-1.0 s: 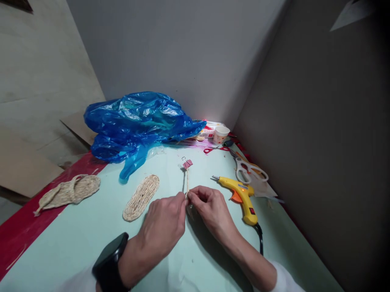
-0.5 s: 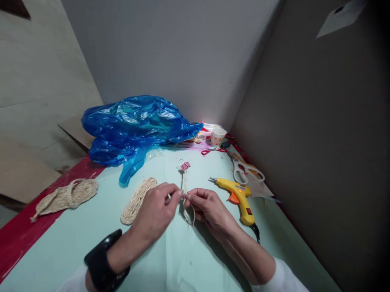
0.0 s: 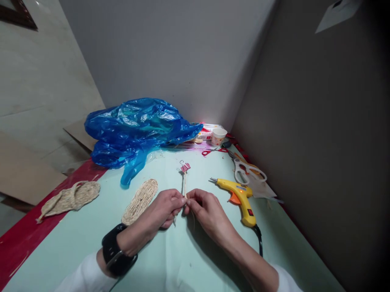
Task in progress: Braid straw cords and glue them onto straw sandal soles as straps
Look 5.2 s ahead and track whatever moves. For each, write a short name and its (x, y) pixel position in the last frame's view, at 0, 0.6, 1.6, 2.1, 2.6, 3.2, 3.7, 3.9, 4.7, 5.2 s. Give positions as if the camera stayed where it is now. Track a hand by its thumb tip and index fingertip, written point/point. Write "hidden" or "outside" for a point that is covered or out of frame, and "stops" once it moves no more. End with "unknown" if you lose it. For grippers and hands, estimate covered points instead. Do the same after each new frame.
left hand: (189, 198)/(183, 207) (186, 201)/(183, 210) (185, 206)/(188, 207) (185, 206)/(186, 196) (184, 207)/(181, 215) (184, 218)/(181, 231) (185, 201)/(184, 200) (192, 210)/(188, 211) (185, 206)/(185, 212) (185, 208)/(184, 213)
right hand: (186, 200)/(185, 208) (190, 210)/(186, 213) (179, 201)/(182, 211) (180, 202)/(183, 213) (185, 203)/(184, 209) (187, 204)/(184, 210) (185, 205)/(184, 208) (187, 203)/(183, 208) (189, 205)/(191, 213) (192, 213)/(189, 217)

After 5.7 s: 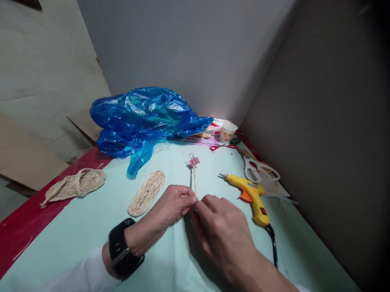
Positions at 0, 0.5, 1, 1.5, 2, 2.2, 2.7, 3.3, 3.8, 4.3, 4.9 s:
braided straw cord: (196, 186) (194, 186) (195, 186) (193, 185) (196, 187) (197, 187) (195, 189) (195, 187) (194, 184) (193, 187) (186, 169)
pink binder clip: (194, 161) (194, 161) (194, 161) (194, 161) (194, 161) (194, 161) (194, 161) (194, 161) (194, 161) (192, 163) (194, 145)
left hand: (197, 200)/(194, 205) (196, 202)/(194, 212) (192, 205)/(194, 215) (196, 204)/(194, 217) (205, 201)/(198, 209) (200, 198)/(198, 205) (196, 200)/(195, 204) (197, 201)/(194, 207) (196, 198)/(192, 206) (195, 200)/(193, 207) (184, 181)/(181, 188)
right hand: (199, 209)/(195, 211) (193, 198)/(197, 211) (196, 198)/(198, 209) (194, 196)/(196, 204) (197, 198)/(198, 206) (198, 196)/(198, 206) (201, 201)/(201, 198) (207, 216)/(194, 216) (196, 225)/(185, 214) (190, 157)/(193, 159) (192, 140)/(194, 143)

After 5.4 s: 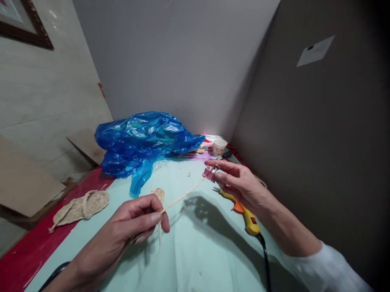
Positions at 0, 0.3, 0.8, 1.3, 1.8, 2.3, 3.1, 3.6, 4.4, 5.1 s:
braided straw cord: (180, 198) (175, 207) (163, 200) (134, 198) (141, 196) (152, 181) (153, 189) (149, 195) (149, 197) (154, 198)
pink binder clip: (208, 173) (207, 178) (197, 193) (192, 184) stops
left hand: (166, 210)/(164, 221) (159, 231)/(152, 245) (137, 210)/(137, 219) (122, 201)/(118, 211) (125, 199)/(125, 205) (150, 185)/(147, 187) (146, 193)/(144, 195) (143, 197)/(140, 201) (141, 198)/(136, 201) (145, 199)/(145, 206)
right hand: (213, 173)/(206, 163) (212, 179)/(206, 166) (200, 194)/(194, 195) (192, 184)/(194, 191) (163, 198)/(161, 193) (160, 182)/(164, 188) (166, 195)/(157, 187) (165, 203)/(154, 192) (166, 204)/(157, 206) (172, 206)/(162, 205)

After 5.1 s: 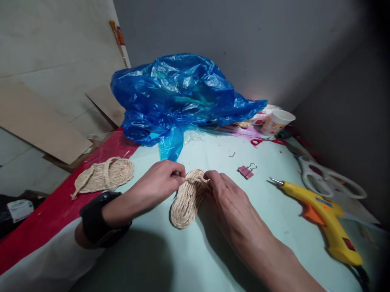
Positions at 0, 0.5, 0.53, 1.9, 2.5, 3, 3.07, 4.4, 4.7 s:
braided straw cord: (193, 180) (199, 180) (200, 178) (219, 173) (208, 176) (201, 178) (199, 176) (227, 172) (208, 183)
strapless woven straw sole: (188, 199) (197, 201) (198, 199) (223, 187) (209, 187) (199, 190) (197, 190) (186, 170) (186, 170)
left hand: (180, 180)/(180, 188) (188, 183)/(188, 189) (188, 182)/(188, 187) (194, 172)/(200, 180) (197, 174)/(193, 186) (191, 179)/(187, 188) (189, 178)/(186, 188) (206, 183)/(199, 192) (202, 184)/(206, 193)
right hand: (217, 196)/(204, 192) (217, 192)/(210, 190) (217, 190)/(211, 188) (245, 182)/(244, 180) (227, 188)/(226, 188) (218, 188)/(218, 188) (215, 183)/(215, 184) (274, 154)/(278, 148) (235, 190)/(229, 196)

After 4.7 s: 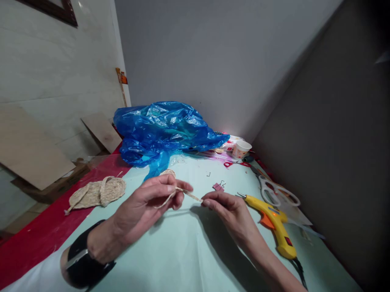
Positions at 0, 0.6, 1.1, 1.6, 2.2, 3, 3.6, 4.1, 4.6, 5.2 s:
braided straw cord: (183, 191) (199, 210) (206, 201) (212, 193) (212, 192) (201, 205) (198, 198) (196, 197) (195, 195) (205, 203)
left hand: (177, 188)/(178, 192) (200, 204)/(204, 215) (196, 208)/(208, 209) (194, 203)/(200, 205) (192, 214)/(196, 217) (207, 218)/(201, 229) (195, 211)/(193, 224) (198, 210)/(195, 219) (198, 205)/(197, 206) (201, 213)/(196, 210)
right hand: (204, 198)/(202, 205) (212, 206)/(207, 207) (200, 208)/(194, 197) (202, 203)/(201, 205) (201, 202)/(201, 204) (201, 218)/(201, 231) (209, 218)/(201, 217) (202, 230)/(192, 216) (198, 236)/(186, 221) (198, 214)/(193, 213)

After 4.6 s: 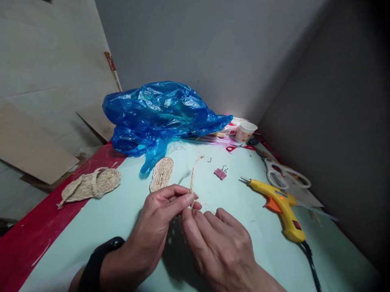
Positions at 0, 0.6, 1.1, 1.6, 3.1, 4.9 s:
braided straw cord: (192, 183) (204, 192) (213, 194) (215, 187) (241, 233) (196, 177)
left hand: (195, 194)/(194, 195) (199, 203)/(193, 199) (197, 204)/(191, 199) (185, 207)/(199, 206) (247, 226)/(242, 236) (197, 177)/(196, 185)
right hand: (196, 227)/(183, 211) (195, 204)/(190, 203) (201, 207)/(197, 205) (201, 199)/(203, 208) (252, 235)/(241, 236) unknown

